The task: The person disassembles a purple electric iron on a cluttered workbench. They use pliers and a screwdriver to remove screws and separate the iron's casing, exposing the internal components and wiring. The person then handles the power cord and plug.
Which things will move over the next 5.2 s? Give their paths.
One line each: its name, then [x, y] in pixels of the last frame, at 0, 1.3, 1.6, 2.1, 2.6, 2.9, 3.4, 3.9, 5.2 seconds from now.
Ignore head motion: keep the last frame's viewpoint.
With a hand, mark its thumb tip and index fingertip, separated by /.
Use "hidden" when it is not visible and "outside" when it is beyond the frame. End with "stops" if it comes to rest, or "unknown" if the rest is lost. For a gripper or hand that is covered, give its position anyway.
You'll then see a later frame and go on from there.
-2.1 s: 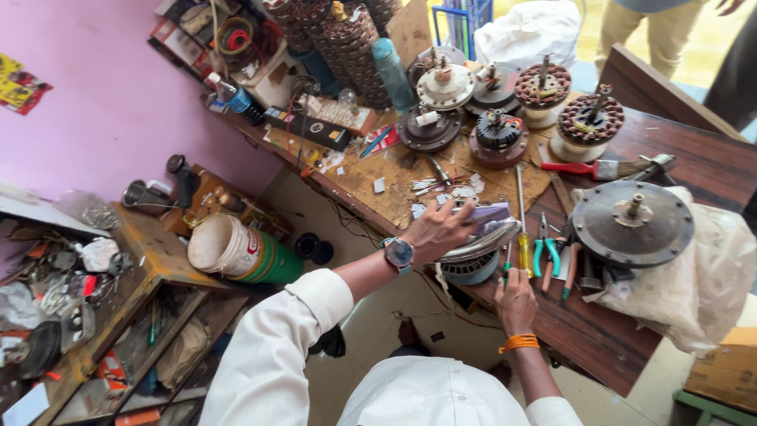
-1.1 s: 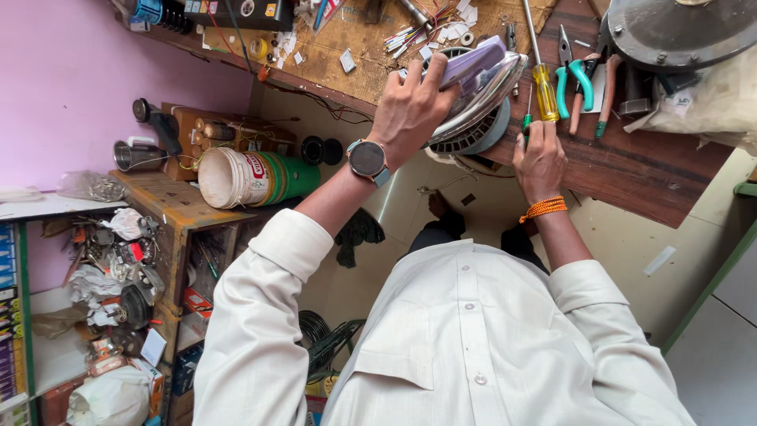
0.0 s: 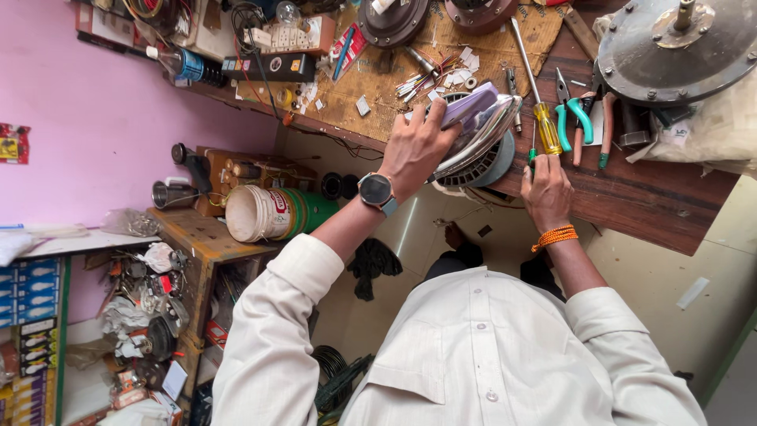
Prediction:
purple electric iron: [475, 124] [472, 121] [471, 121] [471, 119] [470, 118] [472, 120] [469, 119] [467, 124] [475, 106]
left hand: [444, 132]/[452, 123] [445, 134]/[452, 119] [444, 131]/[448, 120] [436, 126]/[441, 124] [440, 130]/[445, 121] [437, 128]/[450, 117] [438, 130]/[448, 122] [436, 128]/[447, 120] [446, 118]/[458, 102]
right hand: [527, 168]/[536, 166] [529, 167]/[538, 165] [530, 167]/[539, 165] [531, 166]/[540, 163] [531, 165]/[541, 163] [532, 166]/[541, 164] [534, 167]/[544, 163] [536, 168]/[544, 168] [536, 157]/[546, 151]

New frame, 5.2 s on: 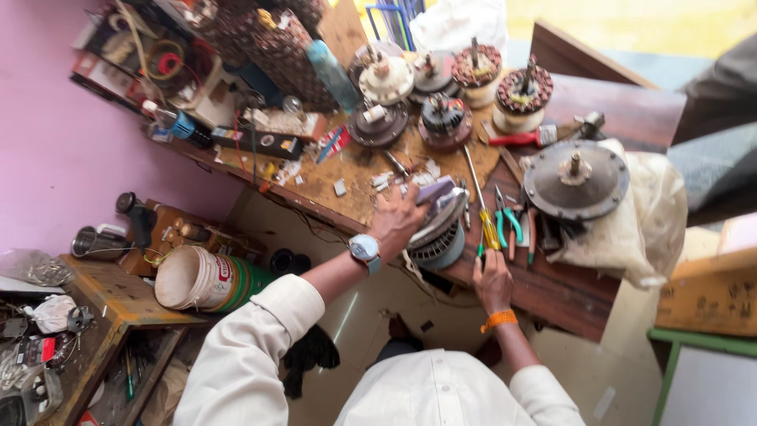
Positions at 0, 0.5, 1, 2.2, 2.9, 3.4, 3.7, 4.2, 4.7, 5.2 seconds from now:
purple electric iron: [438, 207] [437, 203] [439, 206] [425, 219] [439, 212] [430, 217] [430, 219] [425, 218] [427, 214] [419, 220]
small green screwdriver: [480, 248] [480, 243] [481, 244] [464, 244] [499, 245] [499, 251] [511, 242] hidden hidden hidden
left hand: [414, 212]/[424, 202] [416, 209]/[419, 204] [421, 207]/[422, 197] [356, 261]/[359, 272] [419, 221]/[412, 210] [416, 224]/[410, 204] [416, 228]/[414, 212] [427, 221]/[415, 208] [431, 213]/[424, 200] [422, 202]/[420, 200]
right hand: [479, 258]/[486, 254] [478, 252]/[485, 250] [480, 251]/[487, 248] [453, 239]/[463, 234] [516, 248]/[510, 245] [513, 252]/[509, 251] [514, 242]/[521, 238] [428, 251]/[433, 214] stops

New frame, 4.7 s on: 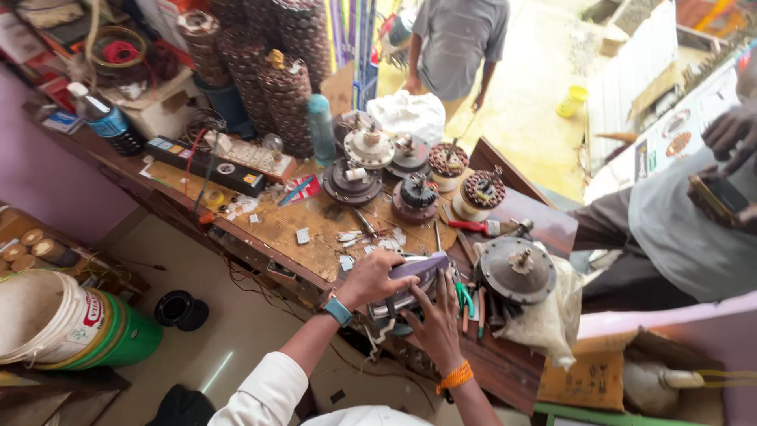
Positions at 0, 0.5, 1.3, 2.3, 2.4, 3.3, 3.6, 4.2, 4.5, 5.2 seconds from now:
purple electric iron: [412, 282] [410, 286] [404, 291] [404, 291] [404, 291] [398, 293] [400, 288] [425, 281] [426, 286] [419, 279]
small green screwdriver: hidden hidden [444, 321] hidden hidden hidden hidden hidden hidden [461, 303]
left hand: [416, 281]/[405, 267] [411, 270]/[403, 266] [307, 275]/[339, 284] [338, 235]/[333, 236] [337, 236]/[333, 236] [377, 306]/[359, 281] [383, 301]/[360, 277] [411, 295]/[424, 262] [401, 284]/[418, 276] [351, 255]/[363, 237]
right hand: [402, 313]/[412, 283] [408, 314]/[412, 282] [419, 303]/[414, 298] outside outside [441, 289]/[427, 288] [442, 285]/[430, 289] [461, 298]/[451, 298] [457, 302]/[449, 302] [450, 296]/[446, 291]

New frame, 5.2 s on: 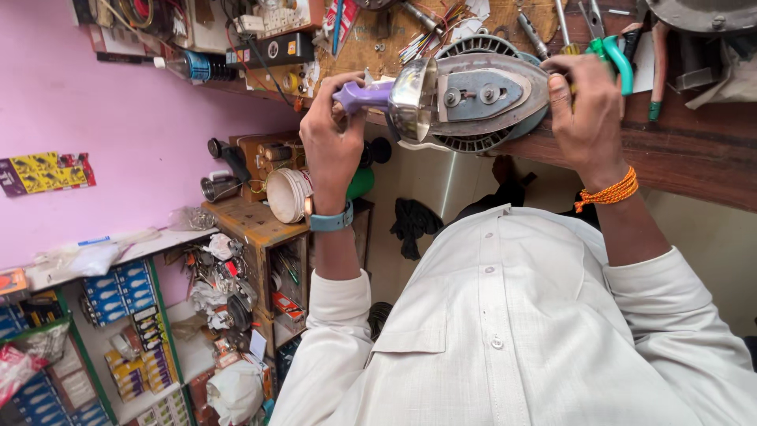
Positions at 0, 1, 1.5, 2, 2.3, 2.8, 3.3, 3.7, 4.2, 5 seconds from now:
purple electric iron: [450, 98] [433, 93] [428, 93] [432, 94] [430, 94] [433, 95] [421, 98] [419, 101] [420, 95] [456, 80]
pliers with pink and black handles: [646, 59] [646, 59] [646, 59] [646, 59] [646, 59] [658, 57] [668, 55] [694, 33] [688, 88] [586, 85]
teal-handled nose pliers: [608, 50] [608, 50] [608, 50] [608, 50] [608, 50] [599, 54] [549, 15] stops
left hand: [362, 106]/[357, 77] [367, 102]/[353, 76] [364, 98]/[348, 75] [373, 99]/[352, 73] [373, 99]/[352, 77] [376, 105]/[355, 74] [380, 93]/[358, 69] [385, 88]/[359, 62] [384, 87]/[371, 65] [438, 75]/[430, 56]
right hand: [555, 69]/[553, 60] [435, 92]/[434, 79] [434, 90]/[445, 79] [453, 94]/[455, 88] [454, 93]/[451, 80] [578, 75]/[591, 62] [673, 86]/[660, 50] [661, 70]/[726, 0] [664, 121]/[670, 99] [657, 111]/[608, 108]

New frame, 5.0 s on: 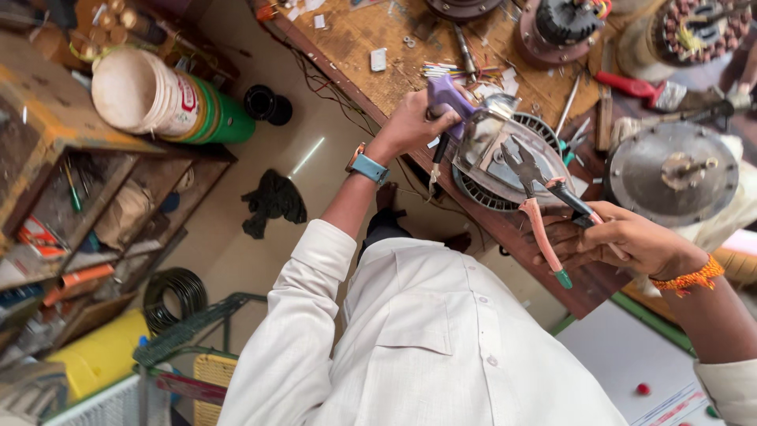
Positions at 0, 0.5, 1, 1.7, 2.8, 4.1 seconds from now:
pliers with pink and black handles: [544, 199] [547, 178] [545, 180] [549, 179] [587, 206] [545, 192]
left hand: [456, 117]/[460, 97] [458, 115]/[462, 98] [456, 118]/[462, 99] [458, 116]/[464, 98] [459, 112]/[445, 108] [468, 112]/[455, 106]
right hand: [585, 245]/[553, 224] [596, 208]/[549, 198] [590, 205]/[545, 199] [575, 184]/[542, 194] [606, 228]/[582, 204] [580, 219]/[555, 200]

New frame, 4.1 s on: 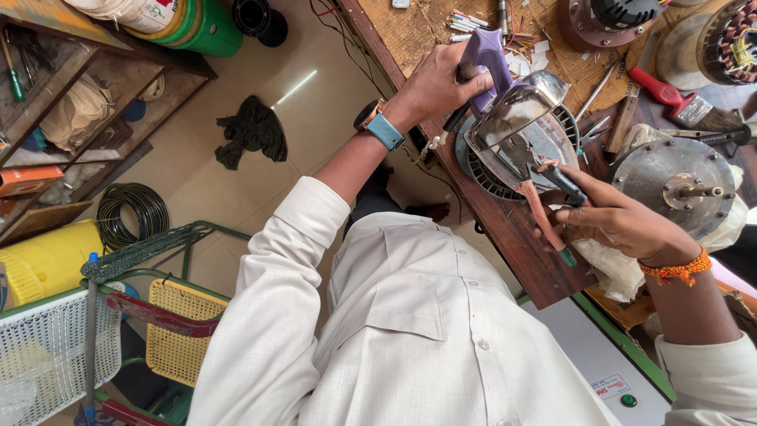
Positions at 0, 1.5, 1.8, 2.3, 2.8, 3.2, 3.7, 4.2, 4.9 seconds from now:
pliers with pink and black handles: [544, 183] [558, 186] [551, 180] [551, 182] [550, 184] [557, 177] [553, 191] [557, 179] [572, 169]
left hand: [489, 78]/[476, 69] [495, 82]/[484, 61] [493, 77]/[485, 62] [500, 76]/[492, 52] [500, 77]/[492, 54] [503, 78]/[498, 46] [502, 76]/[499, 46] [507, 76]/[506, 42] [509, 74]/[508, 27]
right hand: [571, 217]/[551, 193] [588, 195]/[557, 163] [584, 190]/[545, 165] [589, 219]/[559, 156] [579, 212]/[560, 166] [584, 186]/[560, 156] [563, 206]/[551, 166] [578, 210]/[559, 157] [612, 210]/[586, 146]

